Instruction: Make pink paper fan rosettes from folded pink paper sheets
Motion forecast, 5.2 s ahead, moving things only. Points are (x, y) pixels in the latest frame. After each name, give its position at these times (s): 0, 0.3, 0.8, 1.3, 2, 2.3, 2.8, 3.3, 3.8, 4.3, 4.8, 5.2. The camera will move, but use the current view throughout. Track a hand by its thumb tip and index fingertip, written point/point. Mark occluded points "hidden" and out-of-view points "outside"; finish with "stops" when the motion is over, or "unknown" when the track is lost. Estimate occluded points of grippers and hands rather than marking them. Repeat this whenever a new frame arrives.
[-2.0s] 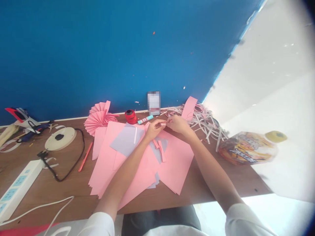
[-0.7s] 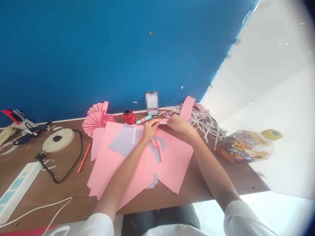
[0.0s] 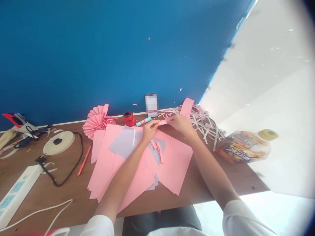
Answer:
right hand: (170, 121)/(171, 123) (172, 120)/(171, 121) (174, 120)/(174, 121) (175, 119)/(175, 120) (169, 121)/(169, 123) (168, 122)/(168, 123) (167, 121)/(167, 122) (165, 124)/(165, 123) (165, 125)/(166, 124) (169, 126)/(167, 125) (167, 128)/(169, 128) (169, 125)/(167, 125)

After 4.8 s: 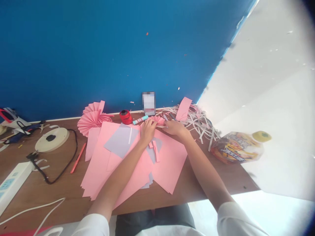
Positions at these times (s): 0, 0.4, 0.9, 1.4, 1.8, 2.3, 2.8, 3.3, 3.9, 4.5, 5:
left hand: (156, 126)/(158, 123) (154, 125)/(158, 123) (155, 123)/(157, 121) (158, 123)/(159, 121) (157, 126)/(161, 121) (159, 124)/(159, 121) (158, 124)/(160, 122) (157, 124)/(160, 122) (159, 123)/(158, 122) (160, 123)/(158, 125) (160, 123)/(159, 116)
right hand: (164, 127)/(166, 127) (165, 124)/(164, 124) (165, 120)/(165, 121) (168, 119)/(166, 119) (165, 120)/(165, 121) (164, 120)/(165, 121) (167, 119)/(166, 119) (167, 118)/(166, 117) (165, 117)/(164, 118) (163, 119)/(163, 119) (163, 119)/(160, 118)

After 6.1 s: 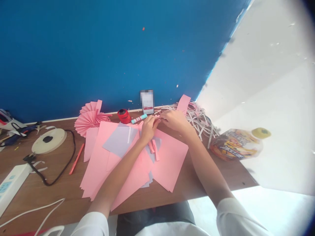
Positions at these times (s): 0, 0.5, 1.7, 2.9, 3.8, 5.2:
thin pink paper strip: hidden hidden (171, 110) (194, 145) stops
left hand: (160, 121)/(160, 120) (160, 122)/(161, 122) (156, 109)/(156, 110) (152, 121)/(148, 120) (149, 122)/(148, 118) (153, 122)/(153, 120)
right hand: (163, 118)/(161, 120) (163, 119)/(162, 121) (175, 114)/(170, 109) (165, 122)/(164, 119) (162, 122)/(163, 123) (172, 117)/(171, 113)

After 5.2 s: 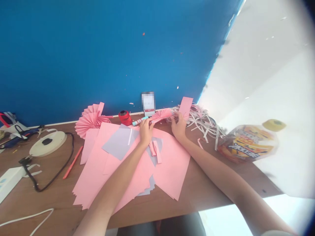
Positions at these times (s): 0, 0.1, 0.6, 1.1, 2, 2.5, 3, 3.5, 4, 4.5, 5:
pink pleated paper fan: (161, 115) (162, 115) (162, 118) (171, 136) (158, 139) (159, 140) stops
left hand: (154, 123)/(154, 121) (153, 123)/(154, 122) (150, 120)/(151, 117) (148, 118)/(152, 118) (156, 123)/(156, 125) (157, 124)/(155, 127) (157, 124)/(154, 127) (157, 125)/(156, 128) (156, 124)/(157, 126) stops
right hand: (173, 117)/(173, 113) (174, 117)/(173, 113) (177, 116)/(175, 113) (163, 118)/(162, 115) (160, 124)/(160, 119) (160, 125)/(161, 118) (158, 126)/(160, 117) (159, 126)/(159, 118) stops

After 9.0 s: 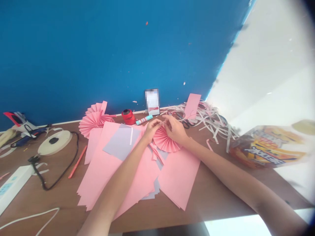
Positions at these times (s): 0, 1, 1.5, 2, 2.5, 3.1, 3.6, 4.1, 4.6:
right hand: (167, 124)/(162, 117) (168, 125)/(163, 124) (167, 125)/(163, 118) (167, 126)/(163, 119) (167, 126)/(162, 119) (167, 126)/(163, 119) (167, 126)/(164, 119) (167, 126)/(165, 125) (167, 125)/(166, 124)

